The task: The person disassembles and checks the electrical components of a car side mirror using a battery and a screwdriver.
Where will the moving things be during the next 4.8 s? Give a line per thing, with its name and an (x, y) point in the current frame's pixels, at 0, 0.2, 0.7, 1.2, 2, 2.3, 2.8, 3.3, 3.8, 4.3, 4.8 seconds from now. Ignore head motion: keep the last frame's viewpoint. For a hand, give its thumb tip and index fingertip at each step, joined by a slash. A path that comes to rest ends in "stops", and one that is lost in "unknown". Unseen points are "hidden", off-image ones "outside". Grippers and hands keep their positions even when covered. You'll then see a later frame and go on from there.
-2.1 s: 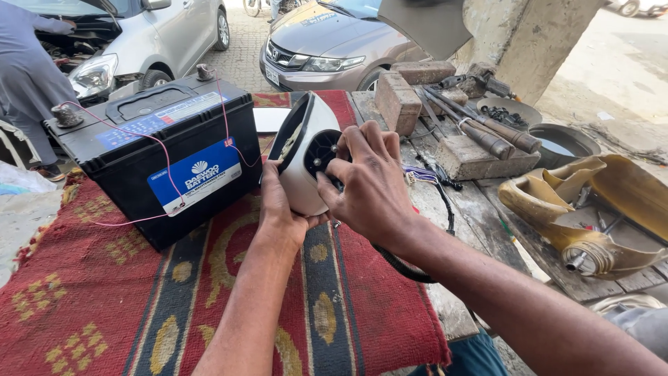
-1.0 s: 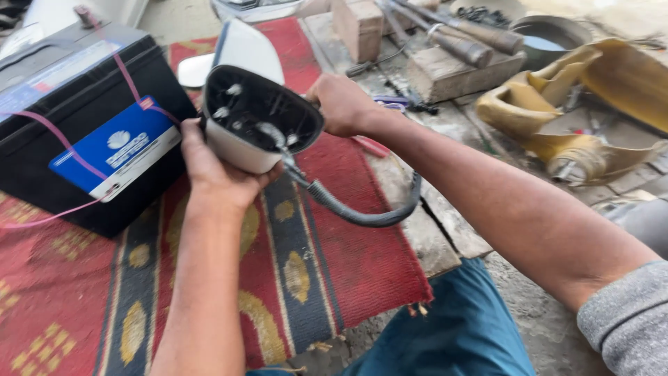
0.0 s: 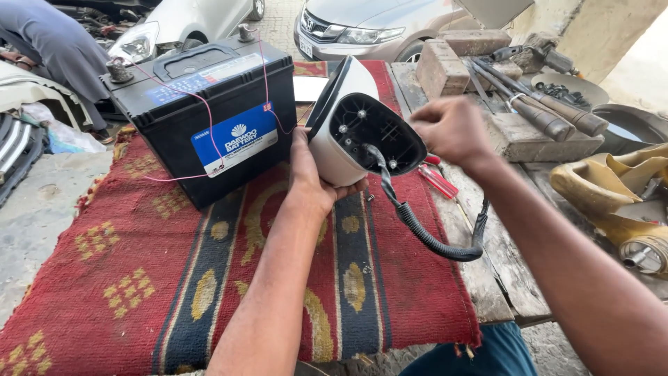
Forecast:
white car side mirror with cable: (358, 125) (358, 123) (351, 119) stops
small metal screw: (408, 119) (422, 84) hidden hidden hidden hidden hidden hidden hidden hidden hidden
left hand: (317, 125)/(329, 144) (304, 123)/(340, 141) (304, 120)/(348, 137) (323, 120)/(338, 136) stops
right hand: (409, 130)/(405, 124) (423, 89)/(428, 76) (370, 126)/(381, 119) (376, 127)/(375, 125) (379, 128)/(377, 127) (376, 128)/(378, 127) (374, 131)/(378, 125) (372, 131)/(374, 124) (370, 131)/(378, 127) stops

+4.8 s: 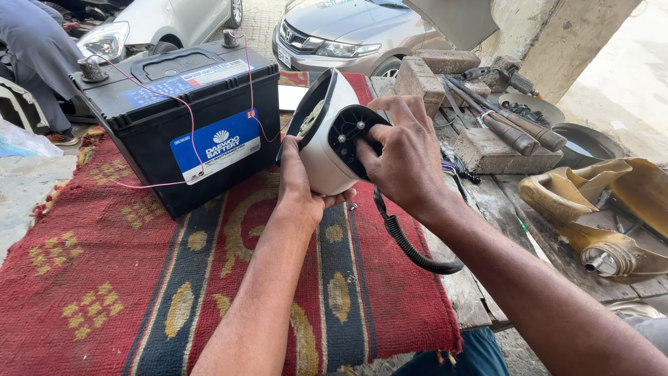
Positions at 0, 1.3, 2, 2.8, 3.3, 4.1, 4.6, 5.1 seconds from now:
small metal screw: hidden hidden hidden (409, 155) (385, 157) hidden hidden hidden
left hand: (309, 134)/(320, 151) (309, 134)/(318, 153) (290, 137)/(306, 149) (277, 135)/(327, 150) (298, 141)/(326, 143) (316, 139)/(337, 150) stops
right hand: (359, 146)/(363, 145) (359, 150)/(366, 143) (367, 191)/(367, 198) (405, 146)/(412, 141) (384, 165)/(391, 154) (388, 167)/(388, 166) (390, 174)/(392, 171) (378, 178)/(386, 175)

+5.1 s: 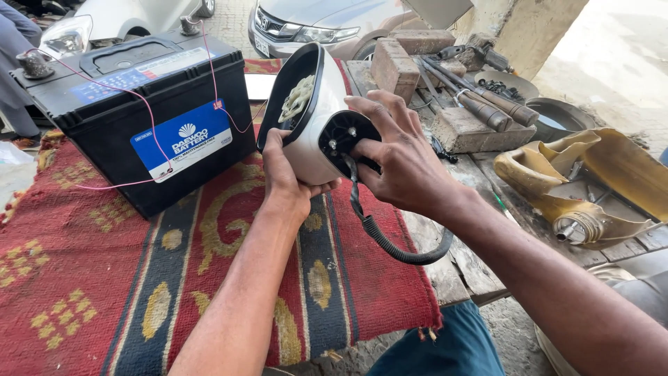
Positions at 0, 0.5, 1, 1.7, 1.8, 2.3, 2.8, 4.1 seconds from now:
white car side mirror with cable: (311, 117) (312, 118) (313, 119) (309, 124) (309, 123) (312, 125) (321, 127) (317, 119)
left hand: (286, 131)/(315, 139) (287, 133)/(313, 136) (296, 126)/(298, 148) (291, 129)/(293, 149) (291, 129)/(292, 147) (292, 132)/(295, 147) (293, 130)/(290, 148) (276, 127)/(309, 138)
right hand: (353, 165)/(361, 160) (347, 163)/(357, 153) (358, 170)/(363, 158) (355, 168)/(355, 152) (354, 175)/(356, 157) (359, 172)/(359, 161) (389, 188)/(395, 183) (400, 113)/(404, 90)

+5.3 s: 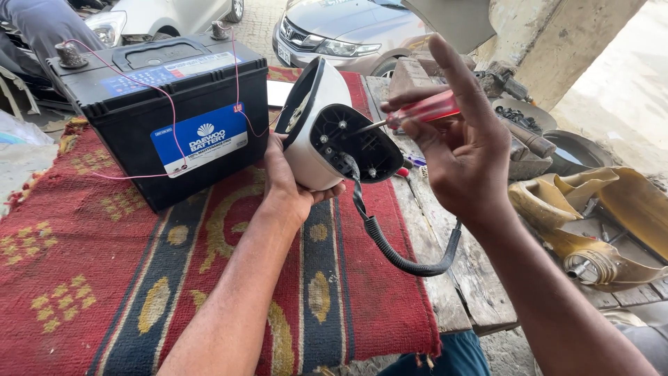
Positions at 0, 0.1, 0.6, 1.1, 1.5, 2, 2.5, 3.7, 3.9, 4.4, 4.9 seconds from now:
red-handled screwdriver: (409, 114) (410, 116) (409, 108) (404, 114) (406, 118) (414, 121) (410, 117) (413, 116) (422, 113) (399, 130) (403, 130)
left hand: (278, 129)/(319, 146) (285, 133)/(316, 146) (289, 133)/(316, 146) (286, 132)/(317, 145) (289, 132)/(319, 145) (291, 133)/(319, 146) stops
right hand: (409, 120)/(443, 44) (391, 121)/(436, 52) (403, 118)/(443, 28) (386, 119)/(418, 46) (403, 126)/(439, 38) (389, 122)/(428, 62) (395, 125)/(422, 53) (405, 122)/(431, 66) (422, 112)/(455, 57) (400, 131)/(410, 77) (413, 133)/(421, 73)

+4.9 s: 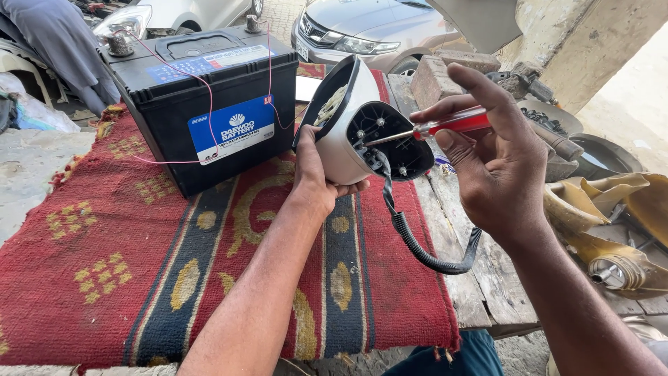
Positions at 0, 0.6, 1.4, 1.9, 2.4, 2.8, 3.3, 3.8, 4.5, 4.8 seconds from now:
right hand: (442, 131)/(456, 69) (431, 134)/(455, 68) (407, 128)/(432, 72) (404, 133)/(450, 69) (429, 130)/(472, 44) (423, 129)/(460, 61) (433, 130)/(487, 41) (417, 133)/(466, 79) (432, 134)/(440, 95) (423, 133)/(431, 99)

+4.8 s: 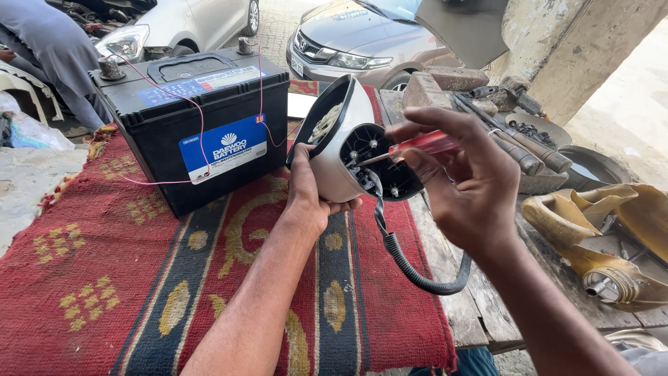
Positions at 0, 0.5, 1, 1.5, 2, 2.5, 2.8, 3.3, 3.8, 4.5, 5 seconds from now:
white car side mirror with cable: (348, 140) (348, 140) (341, 131) (334, 131) (339, 133) (335, 132) stops
red-handled screwdriver: (408, 149) (413, 148) (439, 163) (436, 169) (437, 166) (429, 167) (424, 167) (423, 163) (429, 166) (426, 168) (426, 161)
left hand: (311, 145)/(340, 160) (310, 146)/(333, 158) (313, 161)/(325, 155) (306, 156)/(324, 150) (310, 156)/(330, 153) (304, 155)/(328, 151) (305, 156)/(327, 152) (305, 155)/(328, 154) stops
right hand: (408, 149)/(413, 117) (415, 146)/(420, 123) (439, 161)/(449, 141) (435, 166)/(444, 150) (436, 165)/(445, 146) (420, 170)/(436, 146) (426, 171)/(459, 111) (405, 170)/(442, 126) (431, 167)/(459, 113) (415, 172)/(455, 115) (409, 166)/(444, 119)

